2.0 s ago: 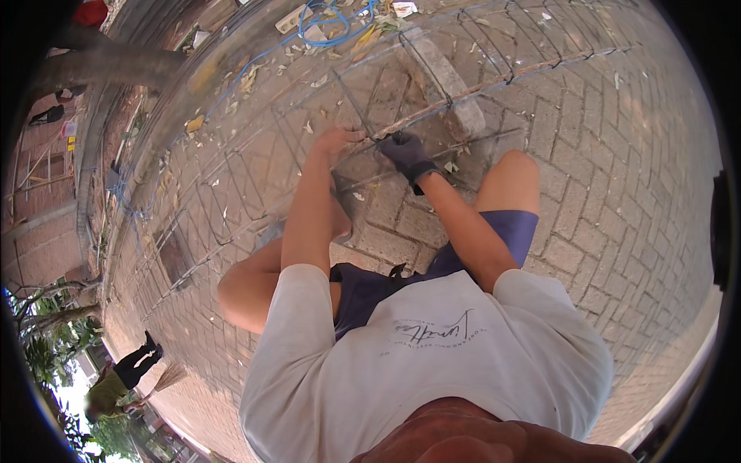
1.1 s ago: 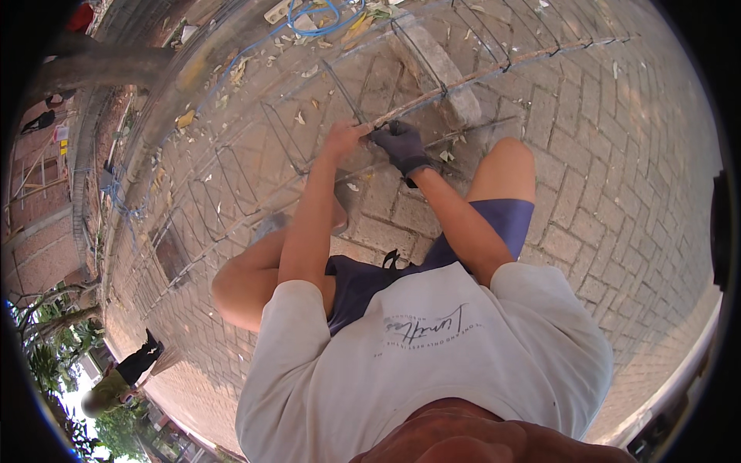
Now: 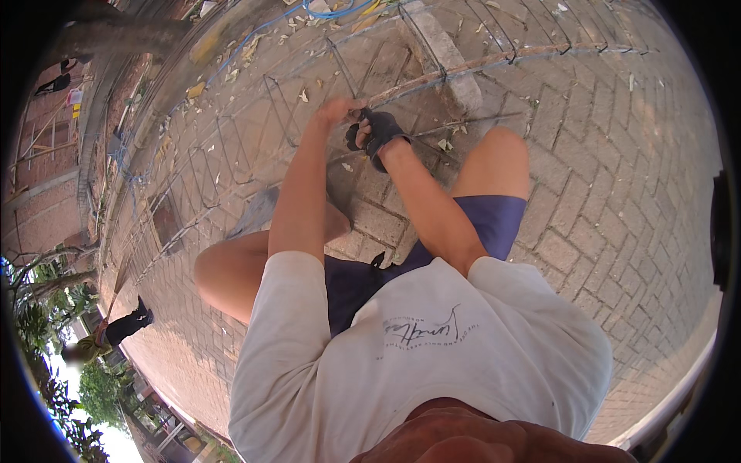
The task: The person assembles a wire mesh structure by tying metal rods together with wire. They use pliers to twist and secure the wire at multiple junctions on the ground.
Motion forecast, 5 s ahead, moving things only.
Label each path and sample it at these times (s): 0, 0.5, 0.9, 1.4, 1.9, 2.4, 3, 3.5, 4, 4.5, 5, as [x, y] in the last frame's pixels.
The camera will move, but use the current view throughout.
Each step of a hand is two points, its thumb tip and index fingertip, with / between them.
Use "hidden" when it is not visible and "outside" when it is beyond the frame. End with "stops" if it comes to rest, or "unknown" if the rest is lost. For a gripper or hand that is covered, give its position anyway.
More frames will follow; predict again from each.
long steel pincer pliers: hidden hidden hidden [437, 167] [415, 158] [418, 165] [412, 159] [429, 156] [423, 122] [434, 109] [424, 139]
thin piece of tie wire: [359, 111] [366, 106] [371, 106] [379, 105] [381, 103] [370, 109] [370, 109] [376, 109] [366, 111] [374, 108] [363, 109]
left hand: [366, 101]/[359, 113] [373, 103]/[362, 115] [375, 101]/[366, 110] [380, 117]/[369, 105] [386, 112]/[380, 93] [399, 137]/[381, 127] [403, 137]/[409, 129] [429, 119]/[430, 129] [433, 100]/[436, 97] [440, 88]/[445, 81] [432, 113]/[439, 110]
right hand: [363, 111]/[360, 113] [375, 120]/[380, 110] [371, 106]/[368, 119] [435, 177]/[450, 158] [411, 173]/[410, 181] [433, 193]/[436, 190] [433, 192]/[431, 190] [446, 196]/[465, 189] [469, 140]/[470, 121] [484, 127]/[490, 119] [454, 170]/[463, 153]

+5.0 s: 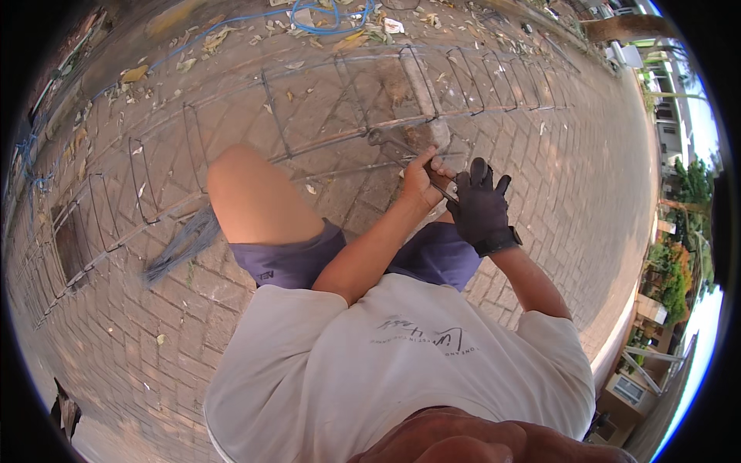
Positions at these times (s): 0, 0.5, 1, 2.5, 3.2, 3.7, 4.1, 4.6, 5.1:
long steel pincer pliers: [426, 168] [424, 156] [419, 171] [412, 194] [414, 174] [416, 175] [415, 176] [413, 173] [409, 184]
left hand: [432, 147]/[435, 145] [438, 142]/[438, 137] [432, 156]/[436, 153] [417, 172]/[418, 174] [410, 151]/[411, 138] [411, 152]/[414, 139] [408, 153]/[413, 139] [410, 154]/[417, 140] [407, 157]/[405, 161]
right hand: [457, 194]/[467, 182] [471, 183]/[473, 174] [443, 199]/[453, 200] [421, 220]/[414, 229] [443, 209]/[431, 184] [447, 208]/[434, 184] [447, 206]/[434, 182] [448, 205]/[445, 182] [418, 217]/[422, 224]

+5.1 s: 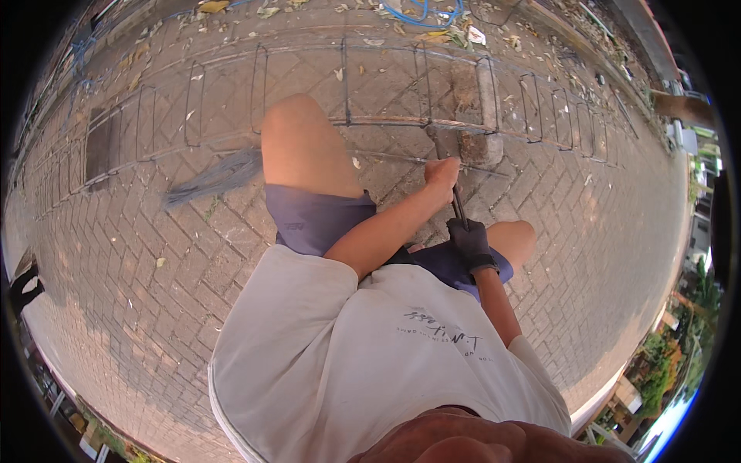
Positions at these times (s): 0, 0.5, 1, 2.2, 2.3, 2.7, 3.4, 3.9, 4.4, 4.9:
long steel pincer pliers: [452, 188] [456, 193] [425, 187] [423, 189] [422, 188] [423, 190] [418, 181] [420, 181] [424, 191] [422, 187]
left hand: [457, 162]/[454, 165] [235, 154]/[228, 152] [236, 186]/[235, 179] [283, 185]/[265, 181] [289, 180]/[272, 174] [307, 176]/[291, 170] [236, 250]/[230, 252] [97, 239]/[65, 236] [273, 166]/[271, 165] [279, 161]/[279, 162]
right hand: [452, 221]/[453, 229] [476, 222]/[473, 207] [440, 219]/[446, 199] [439, 216]/[443, 207] [437, 216]/[440, 208] [441, 216]/[446, 209] [424, 204]/[426, 197] [425, 202]/[430, 204] [438, 212]/[443, 207] [437, 215]/[444, 207]

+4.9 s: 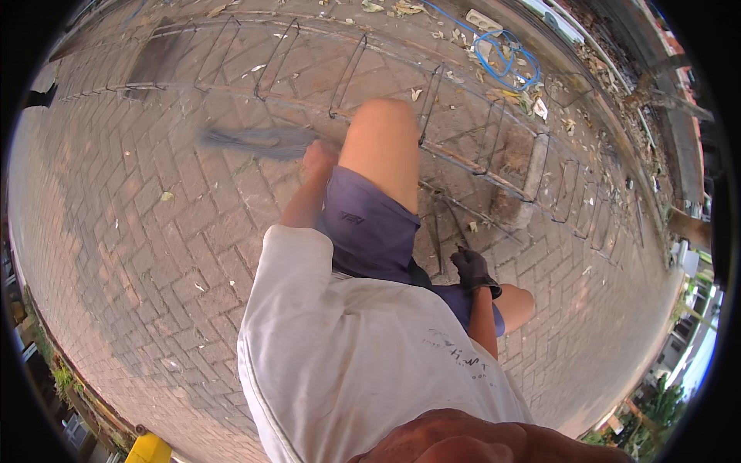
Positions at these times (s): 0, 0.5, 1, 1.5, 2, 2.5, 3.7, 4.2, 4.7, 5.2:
long steel pincer pliers: [448, 226] [445, 228] [444, 223] [513, 285] stops
thin piece of tie wire: [308, 150] [307, 136] [305, 115] [533, 215] [592, 284] [472, 205] [518, 239] [509, 261] [515, 258] [520, 265]
left hand: [327, 149]/[325, 150] [334, 171]/[335, 173] [308, 112]/[311, 115] [529, 213]/[520, 210] [592, 286]/[576, 281] [410, 136]/[383, 124] [515, 240]/[518, 236] [503, 261]/[501, 257] [511, 257]/[511, 255] [514, 264]/[514, 264]
right hand: [454, 255]/[460, 250] [454, 254]/[458, 248] [448, 244]/[451, 242] [522, 259]/[562, 230] [570, 302]/[601, 278] [520, 258]/[522, 253] [599, 266]/[586, 222] [583, 265]/[566, 228] [601, 267]/[590, 236] [596, 270]/[584, 237]

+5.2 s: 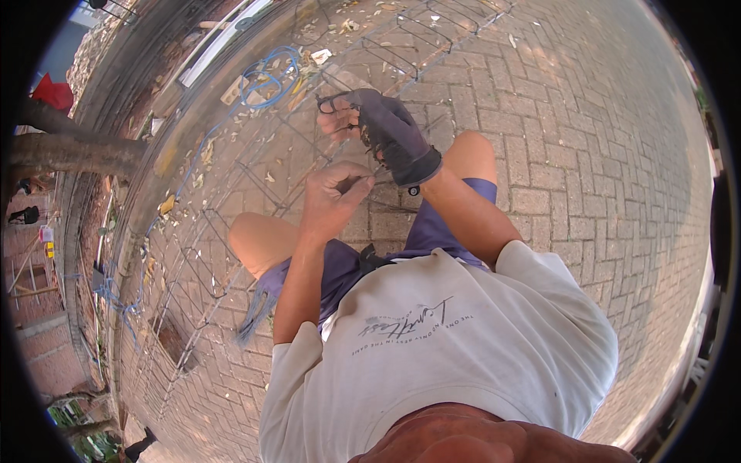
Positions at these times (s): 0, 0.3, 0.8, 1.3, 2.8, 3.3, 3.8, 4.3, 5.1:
thin piece of tie wire: [373, 174] [368, 173] [378, 168] [370, 166] [364, 165] [364, 183] [363, 176] [358, 165] [333, 161]
left hand: [367, 181]/[369, 181] [365, 177]/[367, 177] [374, 173]/[376, 174] [367, 169]/[368, 170] [358, 173]/[358, 174] [360, 183]/[362, 177] [358, 182]/[359, 178] [352, 174]/[351, 171] [302, 178]/[306, 173]
right hand: [367, 95]/[332, 108] [396, 70]/[356, 76] [376, 86]/[342, 93] [371, 87]/[354, 94] [365, 156]/[364, 155] [373, 184]/[367, 186] [370, 176]/[371, 173] [365, 168]/[366, 158] [390, 147]/[387, 139]

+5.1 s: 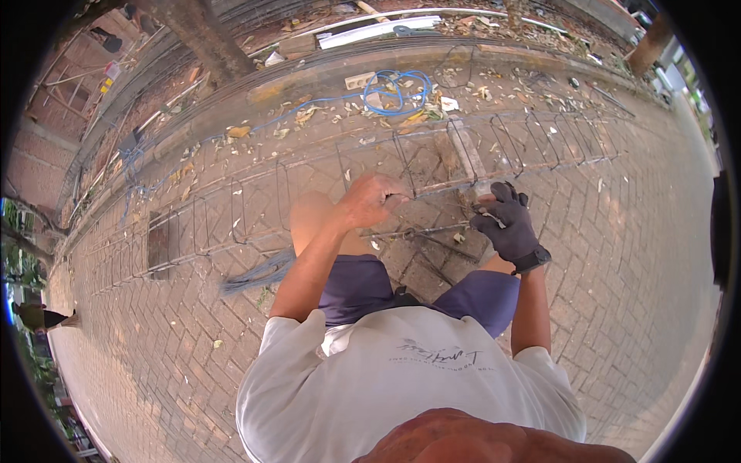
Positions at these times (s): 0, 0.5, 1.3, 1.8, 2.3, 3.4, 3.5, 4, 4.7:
thin piece of tie wire: [434, 205] [432, 225] [419, 207] [423, 207] [444, 215] [440, 246] [444, 250] [446, 256] [355, 189]
left hand: [403, 202]/[407, 199] [422, 223]/[429, 221] [410, 210]/[407, 209] [412, 198]/[419, 196] [442, 216]/[440, 215] [440, 240]/[437, 237] [445, 245]/[443, 242] [447, 259]/[444, 256] [357, 187]/[363, 190]
right hand: [482, 223]/[483, 215] [470, 246]/[455, 222] [499, 251]/[483, 243] [475, 232]/[476, 220] [560, 224]/[548, 207] [455, 246]/[460, 233] [445, 251]/[450, 238] [434, 260]/[438, 263] [433, 254]/[448, 232]

